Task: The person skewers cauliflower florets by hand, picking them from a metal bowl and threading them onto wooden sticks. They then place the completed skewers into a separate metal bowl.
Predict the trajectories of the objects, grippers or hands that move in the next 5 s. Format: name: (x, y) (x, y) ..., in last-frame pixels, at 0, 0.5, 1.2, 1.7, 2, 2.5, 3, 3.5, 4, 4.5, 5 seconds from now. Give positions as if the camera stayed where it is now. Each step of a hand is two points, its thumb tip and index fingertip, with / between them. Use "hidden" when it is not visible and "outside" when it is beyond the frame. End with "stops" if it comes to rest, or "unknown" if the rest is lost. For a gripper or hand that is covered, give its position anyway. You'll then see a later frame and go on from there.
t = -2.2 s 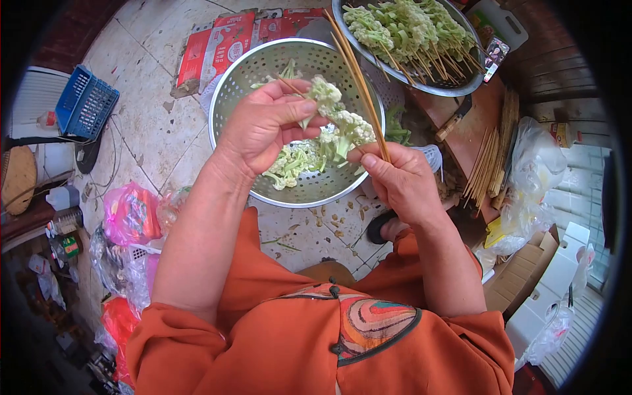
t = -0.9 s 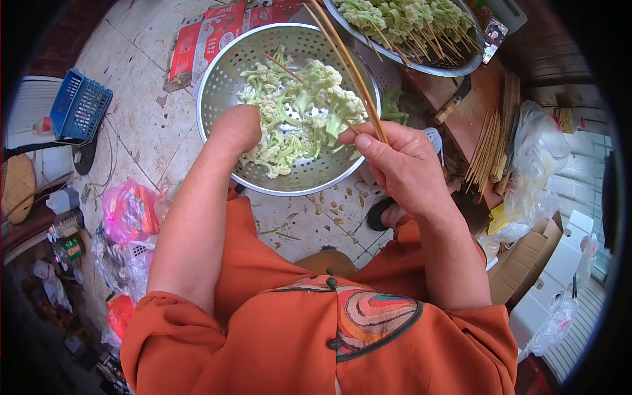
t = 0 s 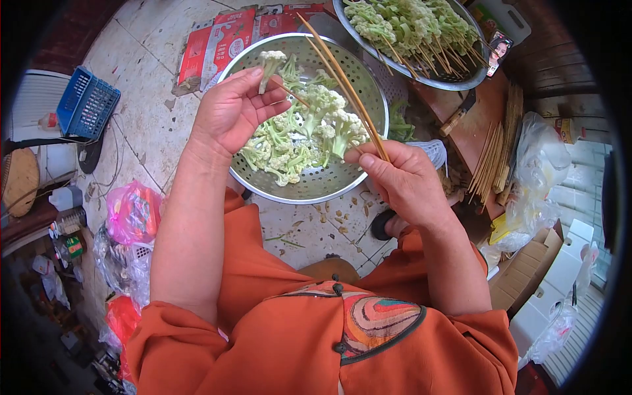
bunch of bare wooden sticks: (357, 85) (351, 86) (354, 85) (357, 82) (358, 83) (357, 84) (356, 88) (352, 85) (366, 78) (376, 81) (352, 88)
cauliflower floret: (325, 100) (320, 102) (322, 103) (326, 101) (326, 102) (326, 102) (325, 105) (329, 106) (339, 99) (342, 94) (331, 110)
cauliflower floret: (270, 66) (283, 62) (273, 62) (277, 57) (282, 57) (275, 56) (284, 61) (317, 84) (324, 81) (326, 73) (313, 93)
left hand: (255, 70)/(270, 70) (264, 67)/(281, 68) (257, 65)/(276, 64) (263, 56)/(276, 65) (267, 57)/(280, 62) (260, 57)/(277, 60) (270, 62)/(284, 70) (307, 83)/(318, 92) (299, 75)/(311, 86) (299, 160)/(292, 157) (294, 101)/(285, 98)

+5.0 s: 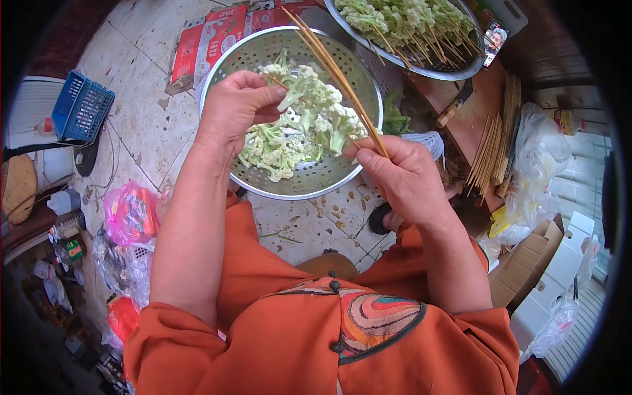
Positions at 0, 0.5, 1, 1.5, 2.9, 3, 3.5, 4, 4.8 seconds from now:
bunch of bare wooden sticks: (341, 79) (343, 76) (351, 78) (347, 82) (338, 98) (336, 100) (346, 90) (354, 90) (335, 139)
cauliflower skewer: (314, 107) (306, 102) (315, 106) (314, 104) (333, 86) (335, 86) (330, 85) (323, 89) (324, 136)
cauliflower floret: (275, 76) (254, 53) (274, 60) (289, 74) (305, 59) (306, 57) (308, 54) (305, 59) hidden
left hand: (282, 94)/(274, 91) (247, 65)/(255, 62) (261, 69)/(272, 71) (280, 81)/(287, 81) (329, 93)/(333, 91) (332, 95)/(335, 95) (310, 76)/(322, 77) (307, 77)/(318, 83) (261, 67)/(261, 55)
right hand: (362, 154)/(351, 157) (361, 152)/(349, 155) (366, 155)/(355, 158) (364, 156)/(353, 158) (369, 152)/(370, 151) (368, 153)/(374, 157) (367, 148)/(376, 159) (365, 152)/(361, 149) (369, 168)/(373, 168)

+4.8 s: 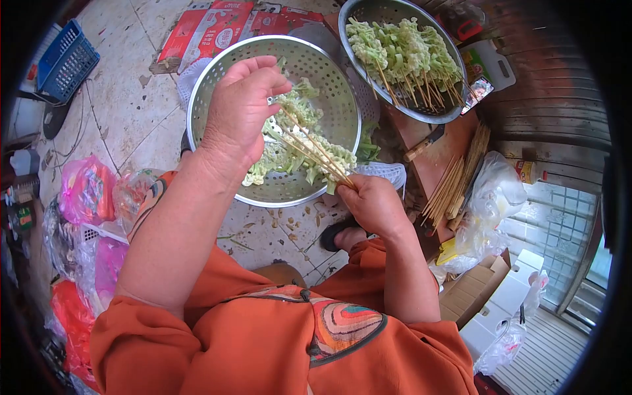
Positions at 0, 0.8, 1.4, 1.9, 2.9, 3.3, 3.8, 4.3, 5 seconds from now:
bunch of bare wooden sticks: (316, 156) (337, 143) (315, 135) (323, 110) (345, 112) (349, 95) (357, 103) (354, 110) (346, 103)
cauliflower skewer: hidden hidden hidden (306, 128) (320, 131) (308, 107) (308, 100) (309, 107) (298, 118)
cauliflower floret: hidden hidden hidden (281, 76) (304, 91) (317, 101) (341, 131) (340, 136) (336, 145)
left hand: (279, 73)/(278, 61) (256, 107)/(260, 99) (259, 129)/(252, 123) (269, 76)/(280, 80) (295, 91)/(295, 100) (311, 101)/(309, 110) (326, 123)/(323, 128) (251, 155)/(243, 148) (248, 59)/(253, 59)
right hand: (343, 188)/(346, 189) (370, 181)/(369, 187) (350, 184)/(351, 189) (337, 170)/(329, 173) (347, 175)/(337, 176) (344, 160)/(333, 163) (346, 156)/(335, 158) (348, 162)/(339, 163) (344, 168)/(333, 171)

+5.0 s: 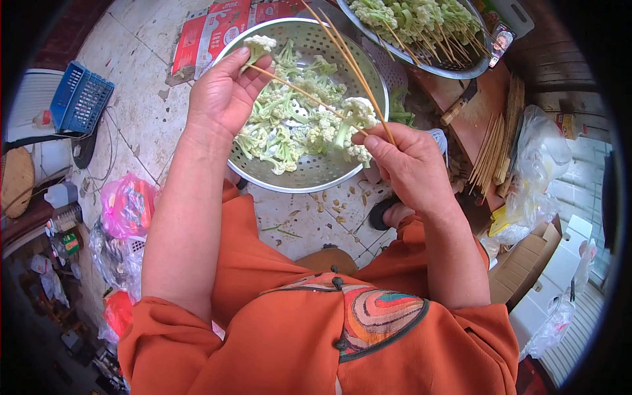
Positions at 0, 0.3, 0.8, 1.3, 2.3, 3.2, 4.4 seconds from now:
bunch of bare wooden sticks: (355, 69) (362, 62) (370, 59) (367, 64) (371, 68) (383, 69) (398, 70)
cauliflower skewer: (308, 96) (309, 91) (312, 88) (311, 89) (315, 90) (324, 97) (341, 78)
cauliflower floret: (355, 117) (360, 114) (364, 112) (361, 117) (365, 119) (373, 122) (381, 103)
cauliflower floret: (257, 49) (248, 44) (250, 44) (253, 43) (255, 45) (273, 55) (358, 83)
left hand: (244, 50)/(250, 48) (241, 50)/(243, 43) (242, 50)/(242, 43) (249, 51)/(238, 45) (249, 51)/(254, 43) (261, 60)/(262, 53) (313, 87)/(305, 78)
right hand: (368, 140)/(358, 145) (372, 141)/(361, 143) (375, 138)/(365, 142) (370, 143)/(361, 145) (375, 146)/(364, 146) (383, 147)/(373, 149) (385, 129)/(374, 132)

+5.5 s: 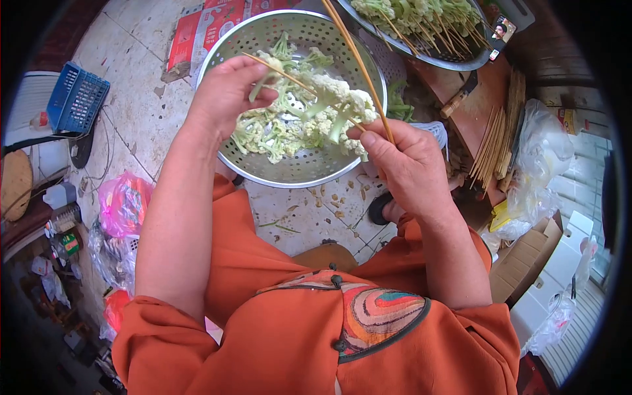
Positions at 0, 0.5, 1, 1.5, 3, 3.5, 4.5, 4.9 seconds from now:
bunch of bare wooden sticks: (360, 61) (360, 61) (371, 59) (368, 59) (371, 62) (364, 60) (377, 63) (375, 66)
cauliflower skewer: (306, 88) (304, 87) (310, 85) (314, 88) (317, 85) (310, 86) (319, 84) (320, 87)
cauliflower floret: (265, 75) (245, 45) (248, 41) (299, 66) (314, 70) (309, 70) (317, 70) (318, 73)
cauliflower floret: hidden hidden hidden hidden hidden (250, 43) (293, 56) (301, 61)
left hand: (266, 69)/(270, 68) (233, 45)/(242, 41) (238, 41)/(242, 37) (291, 65)/(283, 56) (259, 57)/(262, 60) (238, 45)/(249, 45) (281, 60)/(290, 65) (288, 63)/(296, 69)

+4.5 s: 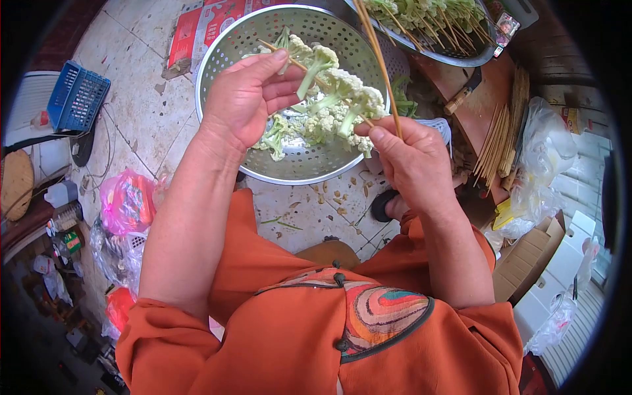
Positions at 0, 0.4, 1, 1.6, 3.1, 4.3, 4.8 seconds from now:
bunch of bare wooden sticks: (380, 57) (378, 60) (389, 69) (371, 60) (385, 57) (345, 144) (472, 59)
cauliflower skewer: (330, 123) (330, 123) (330, 123) (330, 123) (330, 123) (351, 103) (398, 44)
cauliflower skewer: (321, 79) (322, 82) (324, 76) (314, 85) (324, 77) (337, 124) (404, 54)
small cauliflower floret: hidden hidden hidden (246, 46) (284, 59) hidden hidden
left hand: (282, 54)/(291, 60) (289, 58)/(298, 64) (271, 138)/(277, 136) (241, 50)/(258, 50) (272, 53)/(274, 60) (312, 85)/(310, 78) (233, 33)/(244, 27)
right hand: (373, 133)/(361, 137) (373, 132)/(362, 136) (379, 127)/(365, 130) (372, 137)/(360, 139) (384, 131)/(371, 136) (393, 160)/(389, 137) (456, 128)/(457, 113)

